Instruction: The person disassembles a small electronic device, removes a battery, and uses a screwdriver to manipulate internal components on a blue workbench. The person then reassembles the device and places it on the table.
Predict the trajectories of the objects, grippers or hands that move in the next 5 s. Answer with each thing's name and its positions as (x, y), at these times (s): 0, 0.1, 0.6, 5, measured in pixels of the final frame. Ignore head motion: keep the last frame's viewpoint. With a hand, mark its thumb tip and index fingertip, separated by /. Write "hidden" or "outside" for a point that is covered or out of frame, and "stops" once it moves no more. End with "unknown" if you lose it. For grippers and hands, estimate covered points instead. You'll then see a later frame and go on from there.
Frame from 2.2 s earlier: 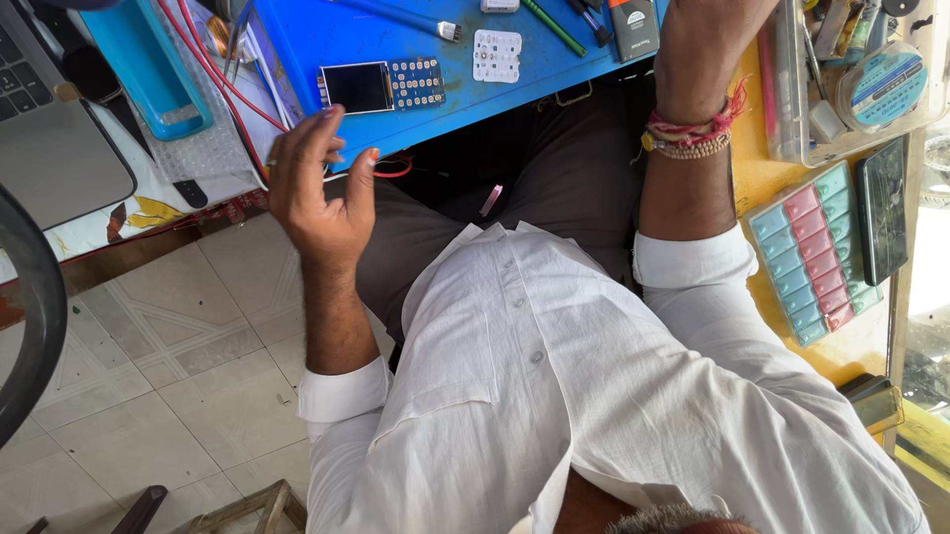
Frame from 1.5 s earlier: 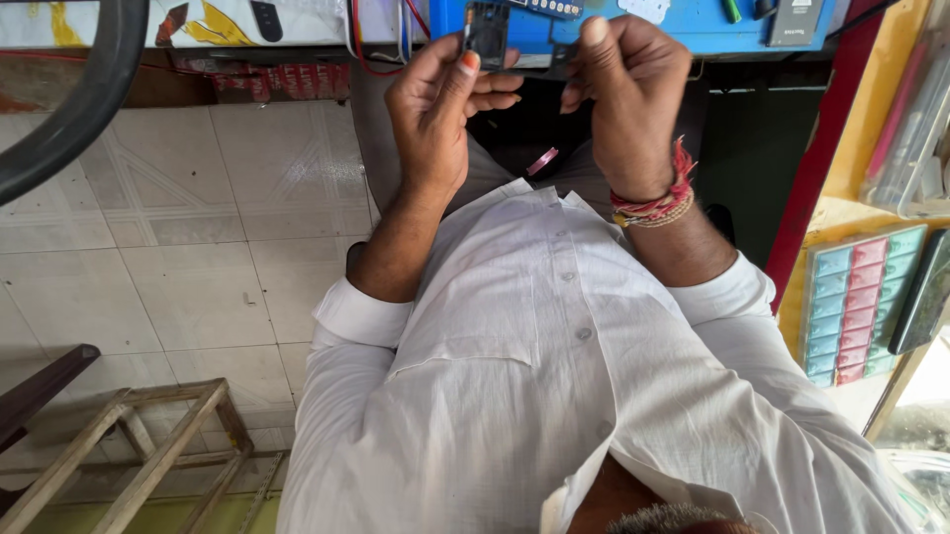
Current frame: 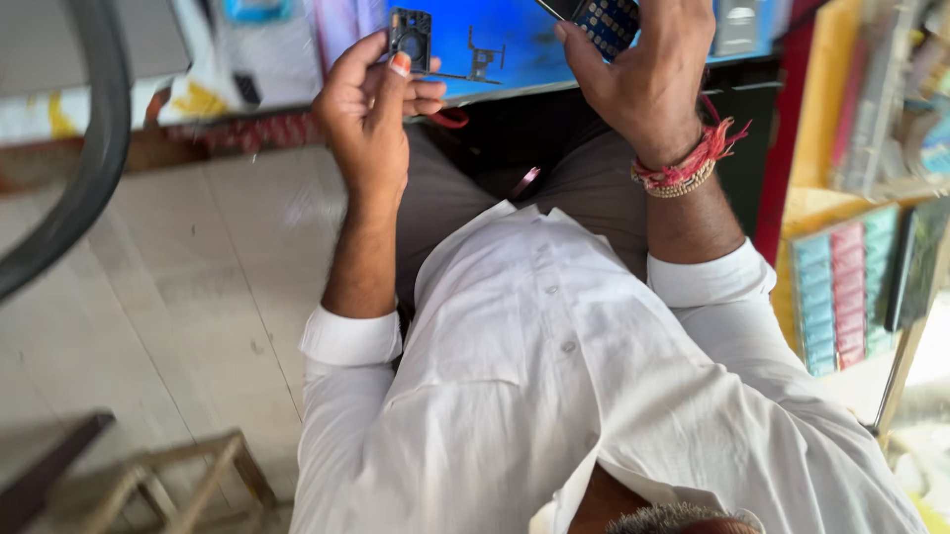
blue phone circuit board with screen: (591, 13) (664, 6) (714, 27) hidden
white keypad dome sheet: (600, 22) (600, 22) (600, 22) (528, 66)
black plastic inner phone frame: (438, 49) (475, 23) hidden hidden
left hand: (401, 58)/(398, 29) (435, 30)/(432, 3) outside unknown
right hand: (590, 27)/outside (632, 17)/outside (668, 30)/outside (544, 49)/(555, 57)

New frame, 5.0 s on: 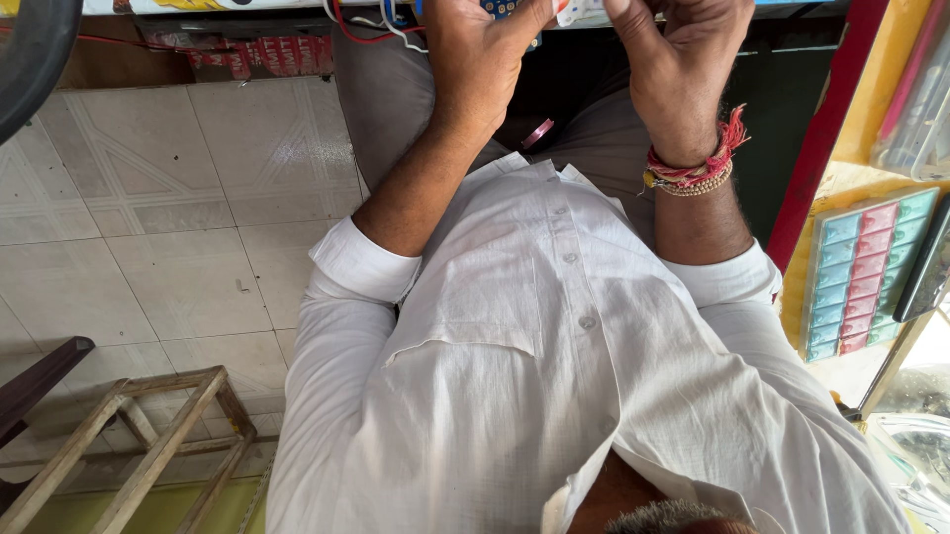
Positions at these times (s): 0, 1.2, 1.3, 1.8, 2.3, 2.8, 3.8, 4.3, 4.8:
blue phone circuit board with screen: hidden (497, 17) (496, 18) (515, 3) outside outside outside outside outside
white keypad dome sheet: (580, 9) (554, 27) (559, 27) outside outside outside outside outside outside
right hand: outside/(614, 1) (583, 13)/(582, 5) (584, 19)/(600, 16) outside outside outside outside outside outside

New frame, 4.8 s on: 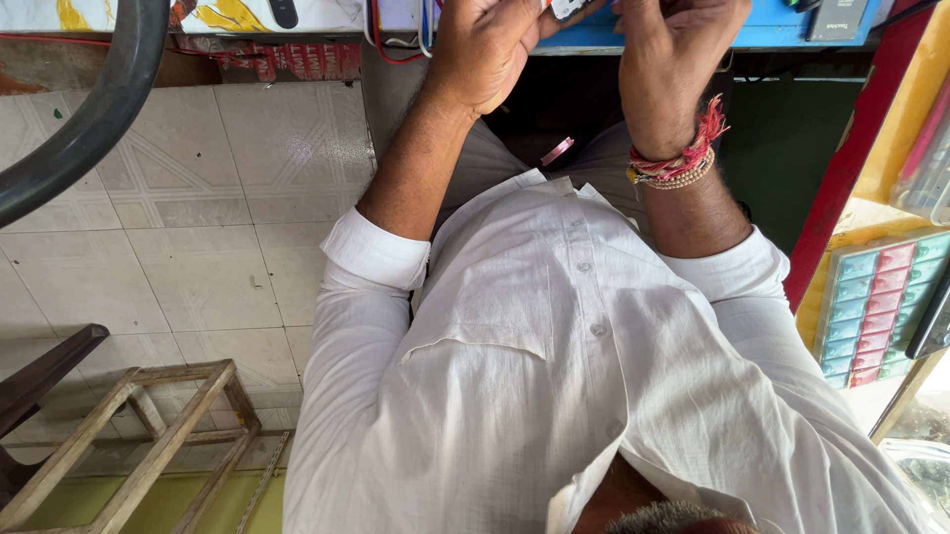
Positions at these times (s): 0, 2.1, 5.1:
blue phone circuit board with screen: (552, 4) (579, 1) hidden
white keypad dome sheet: (570, 6) (592, 11) (917, 5)

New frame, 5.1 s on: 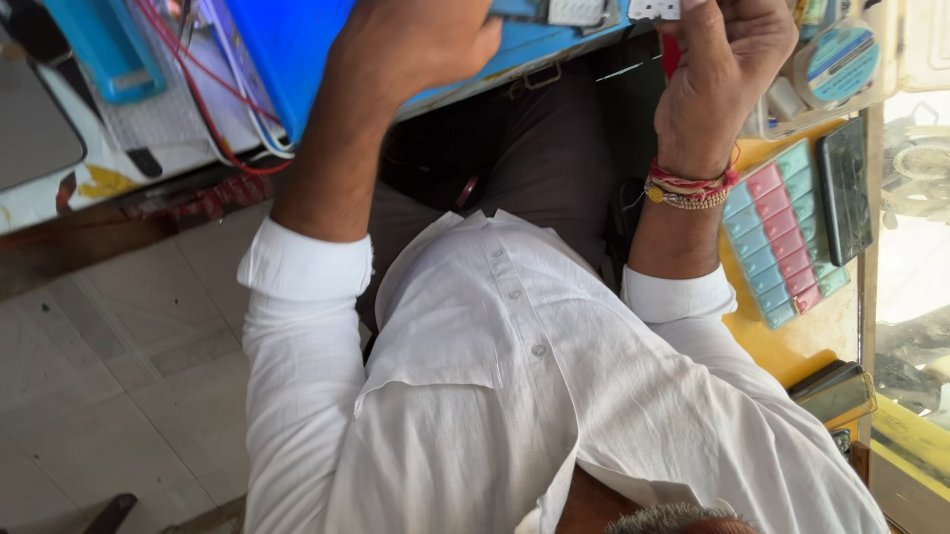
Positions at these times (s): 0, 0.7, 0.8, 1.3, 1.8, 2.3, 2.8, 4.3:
blue phone circuit board with screen: hidden (418, 86) (414, 95) (396, 125) (392, 129) (394, 142) (406, 152) hidden
white keypad dome sheet: (653, 7) (439, 85) (438, 95) (423, 124) (419, 139) (421, 154) hidden hidden
black phone front housing with keypad: (557, 12) (423, 113) (421, 116) (396, 151) (391, 158) (394, 158) (406, 163) (410, 166)
left hand: (479, 17)/(463, 15) (395, 140)/(377, 105) (394, 142)/(378, 112) (362, 171)/(344, 128) (357, 172)/(340, 122) (358, 154)/(355, 135) (354, 145)/(359, 146) (361, 153)/(369, 155)
right hand: outside (471, 70)/(468, 76) (470, 79)/(467, 82) (463, 110)/(458, 114) (451, 130)/(447, 132) (446, 147)/(445, 145) (433, 161)/(426, 159) (433, 158)/(419, 149)

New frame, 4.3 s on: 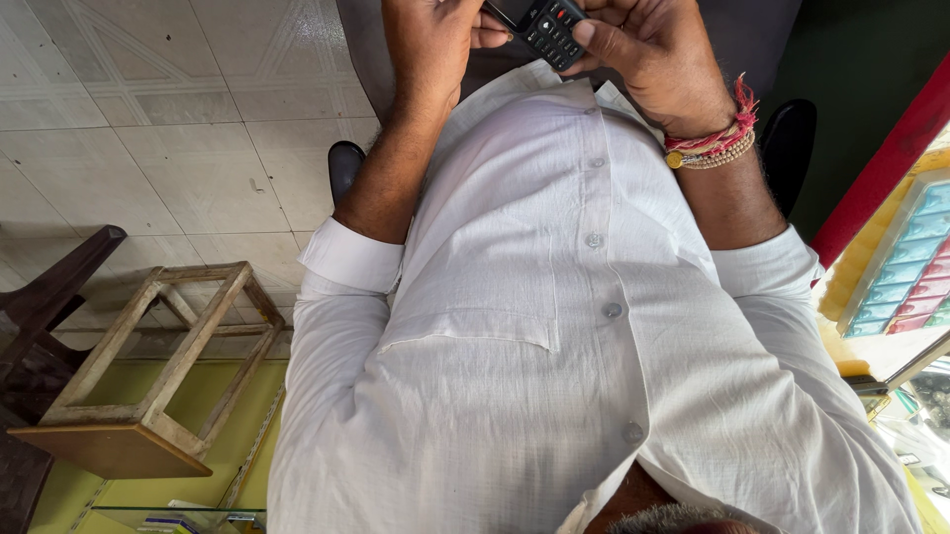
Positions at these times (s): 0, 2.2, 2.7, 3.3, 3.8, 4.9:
blue phone circuit board with screen: hidden hidden hidden outside (576, 8) (595, 5)
black phone front housing with keypad: (540, 21) (571, 4) (557, 5) outside (576, 17) (593, 14)
right hand: (583, 21)/(568, 0) (590, 14)/outside (582, 33)/(598, 7) (602, 12)/(583, 3) outside outside

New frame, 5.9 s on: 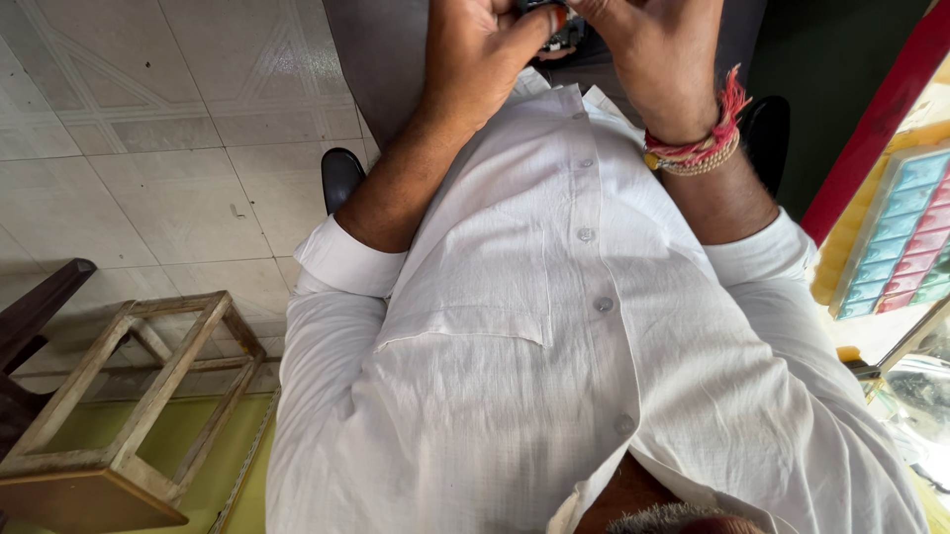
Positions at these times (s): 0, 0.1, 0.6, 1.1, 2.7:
blue phone circuit board with screen: (552, 22) outside outside outside outside
black phone front housing with keypad: (552, 27) outside outside outside outside
left hand: (559, 10)/(557, 2) outside outside outside outside

